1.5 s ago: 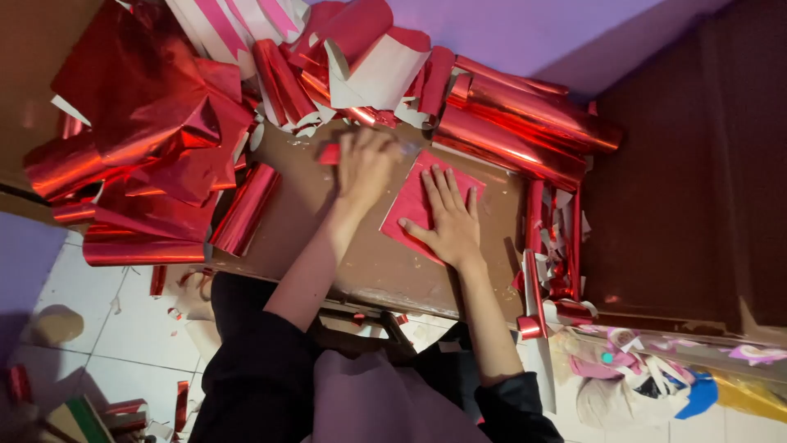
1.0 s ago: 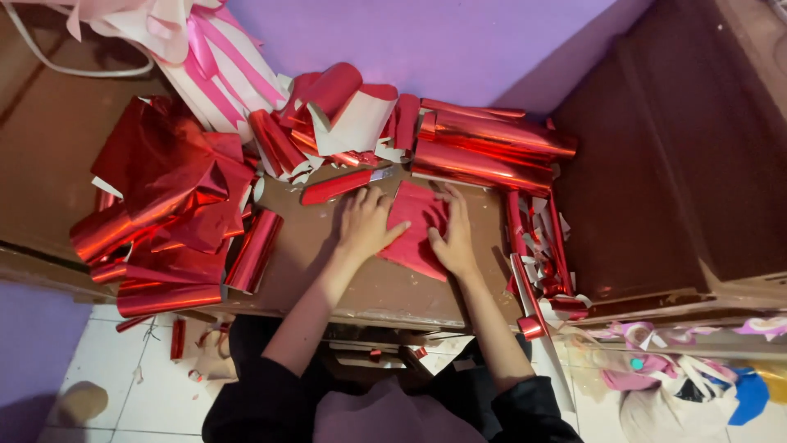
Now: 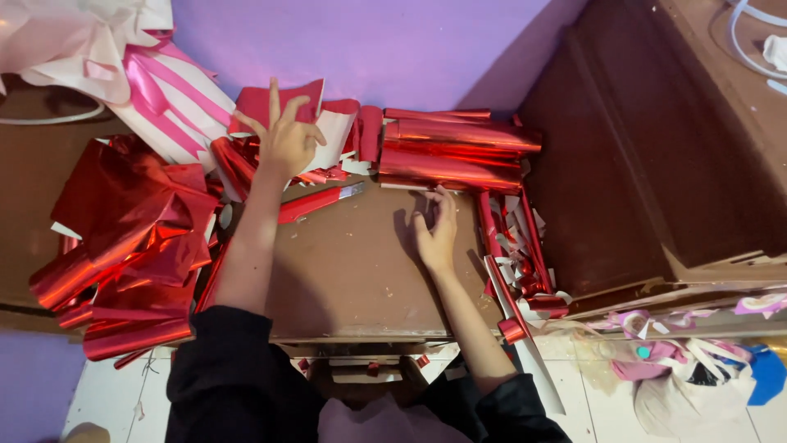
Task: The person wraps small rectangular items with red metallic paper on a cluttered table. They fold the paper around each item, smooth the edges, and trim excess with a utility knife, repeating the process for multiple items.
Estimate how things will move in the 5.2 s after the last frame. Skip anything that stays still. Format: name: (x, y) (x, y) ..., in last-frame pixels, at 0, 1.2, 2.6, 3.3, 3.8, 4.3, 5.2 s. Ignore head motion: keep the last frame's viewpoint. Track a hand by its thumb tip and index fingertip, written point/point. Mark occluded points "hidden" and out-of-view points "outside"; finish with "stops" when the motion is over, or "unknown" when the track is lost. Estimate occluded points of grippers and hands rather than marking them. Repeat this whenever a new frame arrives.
red foil sheet with white backing: (461, 135) (436, 54) (378, 266) (366, 230) stops
left hand: (305, 141)/(326, 147) (403, 107)/(403, 103) (352, 287)/(364, 284) (349, 243)/(319, 216) (334, 236)/(333, 221) (334, 240)/(335, 225) (335, 241)/(335, 228)
right hand: (419, 216)/(426, 196) (419, 212)/(430, 192) (389, 256)/(382, 249) (392, 239)/(404, 197) (397, 241)/(386, 225) (394, 238)/(388, 220) (394, 246)/(386, 221)

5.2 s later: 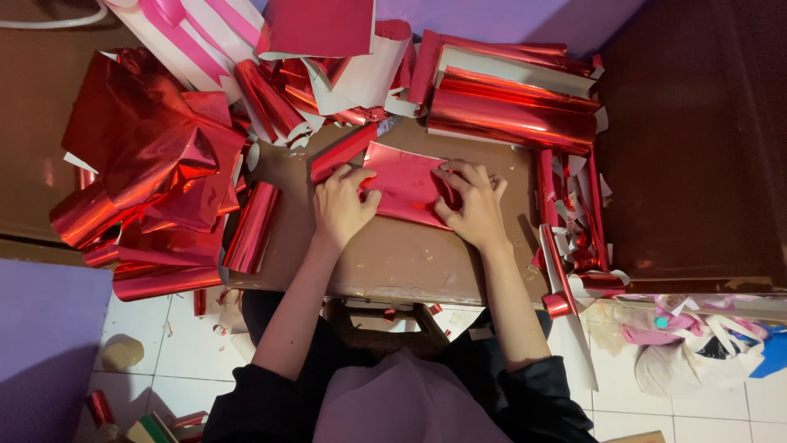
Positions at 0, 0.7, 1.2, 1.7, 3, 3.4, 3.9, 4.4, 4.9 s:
red utility knife: (349, 148) (352, 140) (340, 123) (374, 158) (379, 165) (394, 173) (370, 160) (381, 164) (377, 165)
left hand: (373, 192)/(373, 177) (357, 155)/(352, 133) (353, 132)/(339, 124) (409, 166)/(403, 159) (406, 181)/(396, 180) (418, 189)/(406, 186) (390, 179)/(376, 178) (404, 187)/(388, 184) (398, 186)/(383, 182)
right hand: (439, 204)/(432, 175) (439, 204)/(429, 180) (440, 205)/(429, 180) (438, 204)/(427, 178) (420, 223)/(429, 181) stops

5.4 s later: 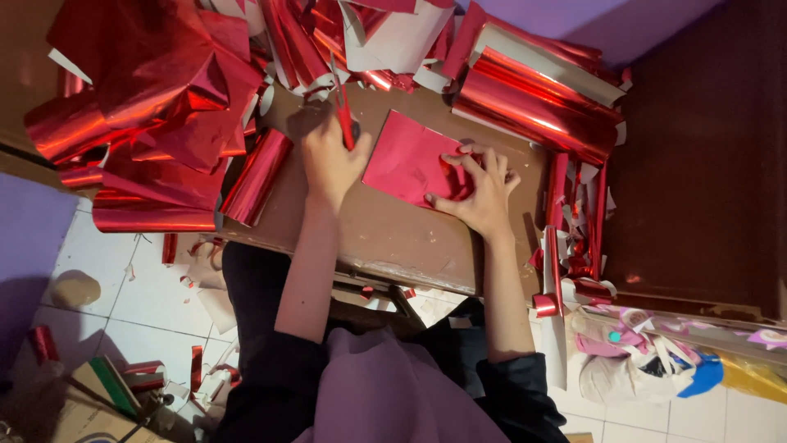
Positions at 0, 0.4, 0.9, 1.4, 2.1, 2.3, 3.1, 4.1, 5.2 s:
red utility knife: (343, 116) (333, 105) (367, 137) (376, 126) (385, 140) (378, 151) (377, 151) (365, 164) (361, 179)
red foil sheet with white backing: (416, 161) (430, 155) (427, 171) (445, 161) (447, 166) stops
left hand: (363, 133)/(351, 123) (367, 101)/(348, 90) (387, 124)/(348, 119) (377, 142)/(392, 130) (419, 156)/(412, 140) (420, 167)/(408, 153) (418, 164)/(405, 145) (421, 164)/(409, 151) (417, 191)/(401, 176)
right hand: (428, 200)/(443, 159) (457, 179)/(461, 171) (450, 185)/(457, 169) (454, 178)/(453, 158) (447, 178)/(452, 154) (455, 172)/(452, 156) (453, 173)/(450, 155) (440, 179)/(442, 156) (440, 178)/(442, 156)

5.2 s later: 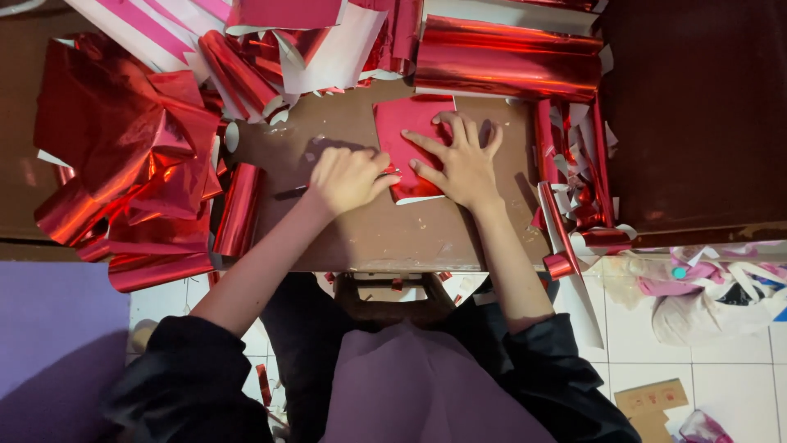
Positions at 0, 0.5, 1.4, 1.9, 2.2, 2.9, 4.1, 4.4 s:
red utility knife: (338, 182) (338, 189) (334, 187) (342, 211) (337, 161) (333, 163) (339, 173) (333, 113)
left hand: (395, 179)/(378, 168) (400, 189)/(378, 179) (391, 185)/(373, 172) (404, 218)/(386, 206) (397, 151)/(377, 149) (397, 151)/(377, 146) (398, 168)/(382, 159) (389, 95)/(369, 95)

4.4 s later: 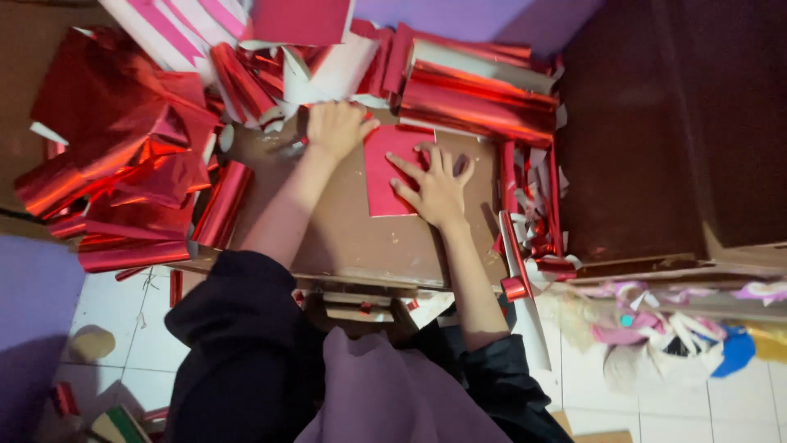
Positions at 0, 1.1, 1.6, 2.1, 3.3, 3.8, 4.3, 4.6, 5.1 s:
red utility knife: (322, 133) (294, 117) (311, 194) (318, 171) (313, 172) (308, 177) (302, 174) (304, 175) (313, 151)
left hand: (375, 124)/(357, 122) (316, 115)/(293, 111) (324, 246)/(322, 220) (319, 186)/(317, 157) (344, 182)/(344, 169) (342, 185)/(341, 171) (332, 181)/(331, 166) (337, 183)/(335, 170) (344, 178)/(345, 158)
right hand: (393, 181)/(390, 160) (405, 185)/(402, 172) (384, 218)/(383, 185) (382, 210)/(385, 182) (381, 183)/(408, 146) (374, 185)/(408, 144) stops

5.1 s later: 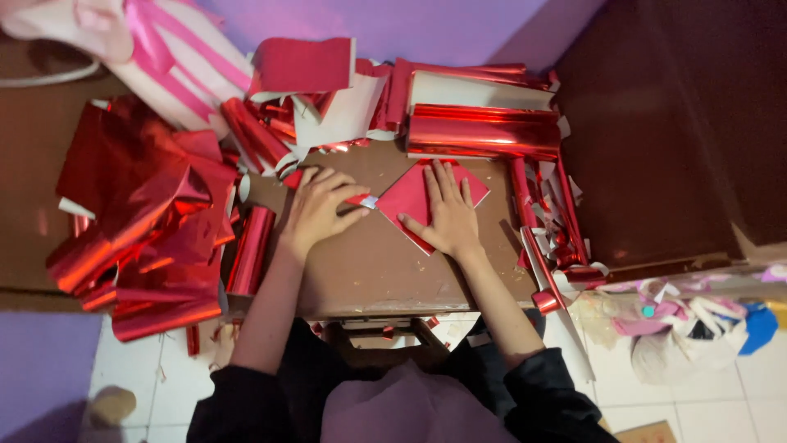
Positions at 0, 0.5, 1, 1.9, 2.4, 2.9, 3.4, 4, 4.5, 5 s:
right hand: (399, 219)/(425, 169) (400, 216)/(430, 177) (416, 214)/(424, 183) (403, 213)/(439, 179) (403, 216)/(434, 173) (403, 217)/(433, 174) (404, 218)/(432, 174) (404, 222)/(428, 175) stops

